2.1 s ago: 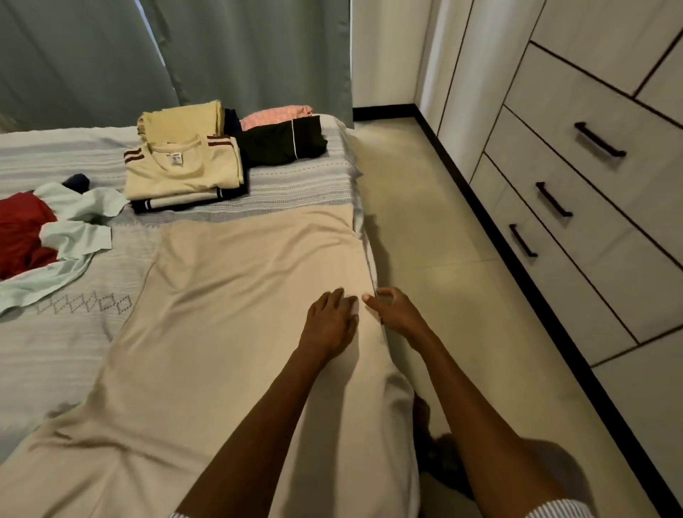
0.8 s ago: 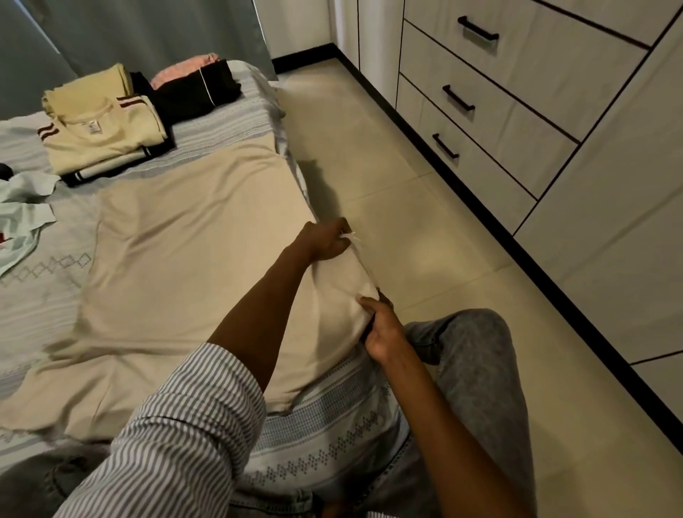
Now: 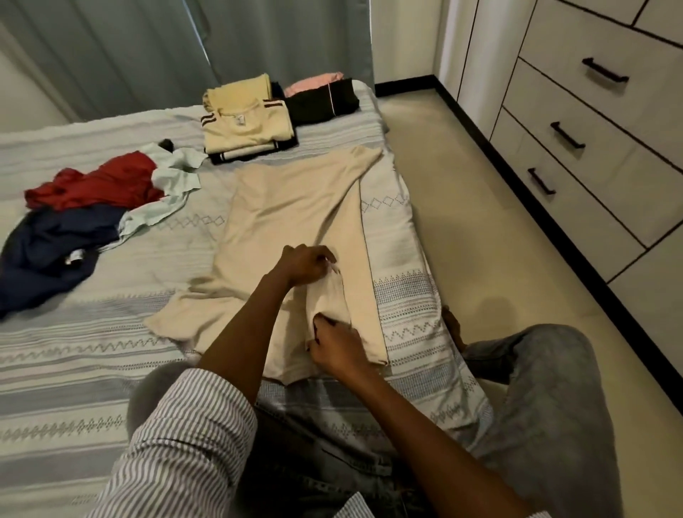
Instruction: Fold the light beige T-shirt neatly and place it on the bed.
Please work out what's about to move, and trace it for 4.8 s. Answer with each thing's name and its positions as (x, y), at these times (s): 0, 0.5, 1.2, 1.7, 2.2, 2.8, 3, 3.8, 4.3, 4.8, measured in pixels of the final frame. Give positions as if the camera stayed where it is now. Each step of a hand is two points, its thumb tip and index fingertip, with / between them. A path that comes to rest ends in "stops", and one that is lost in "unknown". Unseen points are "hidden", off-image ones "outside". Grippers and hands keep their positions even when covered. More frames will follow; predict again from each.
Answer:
light beige T-shirt: (293, 246) (291, 249) (290, 251) (289, 257) (292, 259) (289, 256) (295, 231) (301, 232) (303, 246) (299, 247)
left hand: (324, 263)/(331, 263) (318, 265)/(325, 265) (324, 278)/(328, 274) (321, 285)/(314, 265) (317, 281)/(317, 271) (340, 216)/(339, 205) (344, 194)/(344, 187) (311, 178)/(304, 179) (274, 218)/(277, 217) (184, 314)/(149, 325)
right hand: (309, 337)/(317, 332) (338, 319)/(341, 302) (347, 316)/(336, 301) (333, 271)/(334, 266) (355, 263)/(351, 258) (372, 187)/(370, 180) (369, 160)/(367, 155) (326, 159)/(319, 153) (300, 204)/(293, 206) (201, 277)/(194, 270)

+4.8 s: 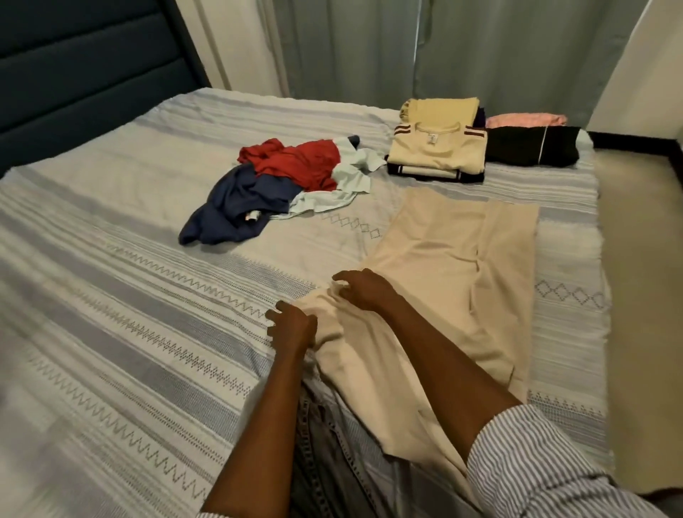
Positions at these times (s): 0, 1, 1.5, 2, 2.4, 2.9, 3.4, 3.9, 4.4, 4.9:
light beige T-shirt: (448, 304) (432, 319) (457, 340) (452, 325) (454, 341) (450, 307) (451, 276) (451, 268) (463, 277) (459, 282)
left hand: (312, 317)/(281, 311) (382, 346)/(384, 339) (398, 378)/(408, 395) (398, 393)/(384, 368) (412, 343)/(402, 346) (420, 241)/(400, 241) (402, 221)/(395, 227) (438, 215)/(436, 220) (437, 248)/(430, 244) (438, 241)/(439, 240)
right hand: (341, 289)/(336, 277) (403, 282)/(397, 283) (415, 310)/(415, 310) (414, 336)/(407, 331) (439, 302)/(428, 299) (439, 228)/(431, 226) (404, 193)/(395, 191) (437, 172)/(433, 175) (453, 195)/(442, 188) (451, 199)/(443, 194)

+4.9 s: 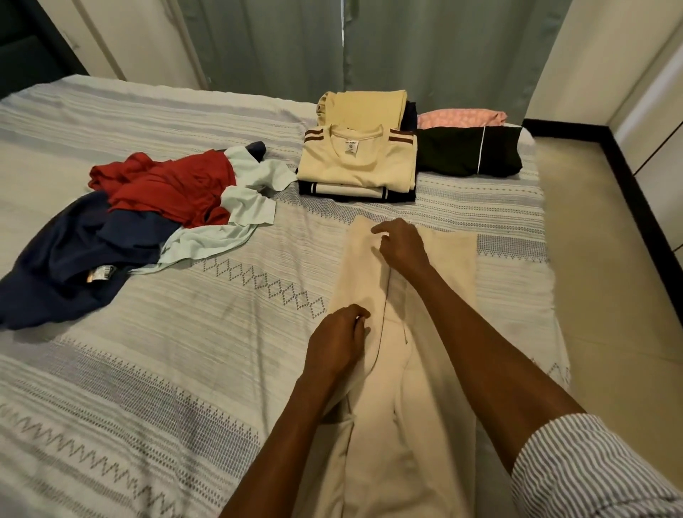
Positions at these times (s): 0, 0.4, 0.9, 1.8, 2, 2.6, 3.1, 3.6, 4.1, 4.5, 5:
light beige T-shirt: (395, 368) (384, 408) (382, 464) (381, 490) (381, 504) (378, 508) outside outside outside outside outside
left hand: (362, 317)/(366, 312) (343, 380)/(337, 378) outside/(320, 516) outside outside outside outside outside outside outside outside
right hand: (385, 241)/(375, 233) (366, 315)/(363, 313) (350, 423)/(355, 431) outside/(324, 515) outside/(336, 512) outside outside/(294, 513) outside outside outside outside

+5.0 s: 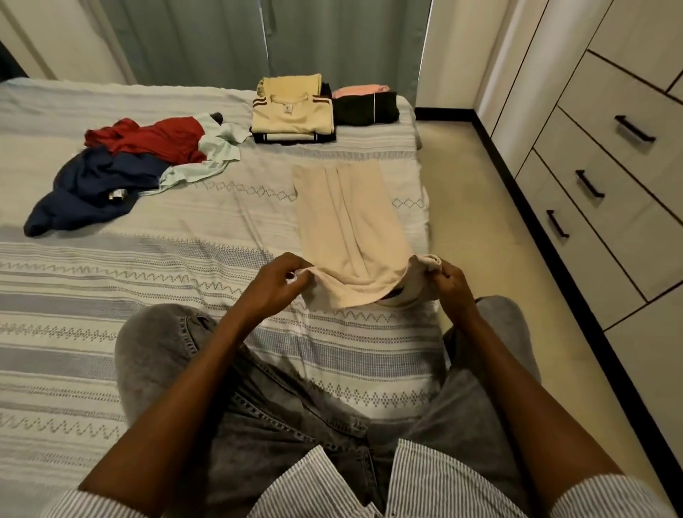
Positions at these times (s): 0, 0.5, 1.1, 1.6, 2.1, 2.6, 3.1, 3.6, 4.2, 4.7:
light beige T-shirt: (352, 240) (353, 216) (348, 216) (345, 207) (345, 207) (348, 179) (363, 212) (344, 226) (344, 248) (344, 248)
left hand: (312, 273)/(316, 275) (300, 179)/(307, 183) (293, 155)/(294, 172) (325, 176)/(323, 176) (321, 246)/(314, 229) (302, 163)/(305, 173) (280, 93)/(289, 113) (288, 185)/(300, 199) (329, 239)/(320, 218) (320, 227)/(318, 213)
right hand: (430, 271)/(415, 262) (393, 177)/(380, 170) (370, 160)/(367, 166) (362, 178)/(372, 171) (378, 236)/(377, 219) (397, 168)/(392, 160) (404, 105)/(401, 116) (390, 175)/(391, 196) (351, 238)/(355, 221) (361, 228)/(358, 207)

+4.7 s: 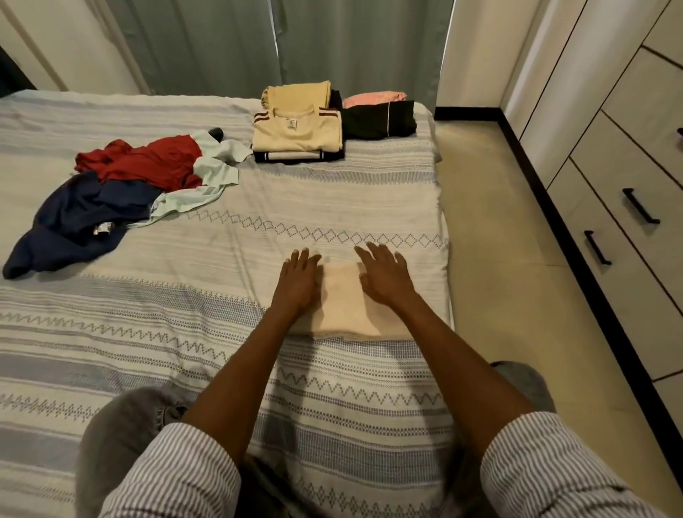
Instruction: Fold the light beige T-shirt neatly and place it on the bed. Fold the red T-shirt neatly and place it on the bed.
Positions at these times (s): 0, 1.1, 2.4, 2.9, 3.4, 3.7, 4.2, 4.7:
light beige T-shirt: (344, 301) (295, 67) (288, 122) stops
red T-shirt: (144, 161) (144, 161) (144, 161) (148, 138) (281, 165) (348, 158) (387, 208) (339, 216)
left hand: (316, 273)/(315, 255) (264, 78)/(262, 67) (164, 175)/(149, 158) (140, 115)/(143, 120) (210, 102)/(219, 104) (252, 59)/(262, 62) (339, 31)/(352, 43) (229, 4)/(245, 10)
right hand: (364, 274)/(360, 248) (311, 74)/(313, 66) (226, 197)/(231, 185) (229, 208)/(239, 205) (288, 218)/(306, 210) (355, 75)/(344, 70) (463, 66)/(420, 82) (386, 171)/(399, 114)

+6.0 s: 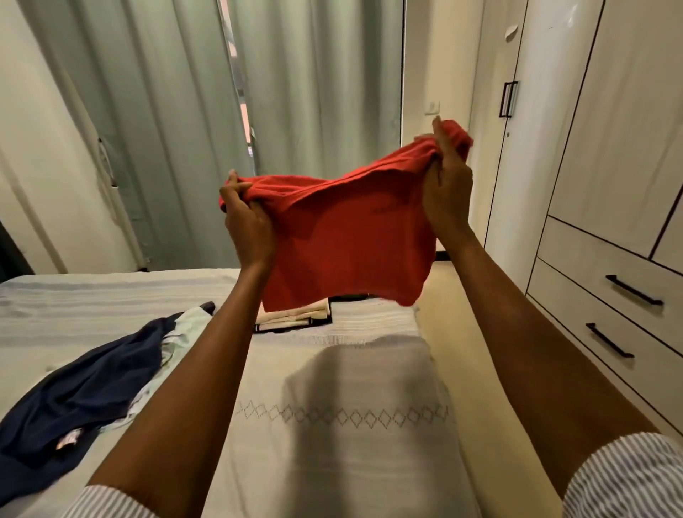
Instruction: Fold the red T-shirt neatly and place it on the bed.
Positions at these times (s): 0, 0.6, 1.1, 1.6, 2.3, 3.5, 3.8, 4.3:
red T-shirt: (347, 235) (352, 361) (355, 467) outside (361, 503) (334, 496) (343, 484) (344, 475)
left hand: (247, 198)/(247, 188) (278, 422)/(275, 418) outside outside outside (211, 511)/(208, 513) (257, 452)/(251, 436) (272, 412)/(267, 416)
right hand: (439, 149)/(445, 123) (430, 395)/(429, 397) outside outside outside/(239, 501) (269, 455)/(262, 449) (315, 404)/(311, 395) (305, 361)/(313, 358)

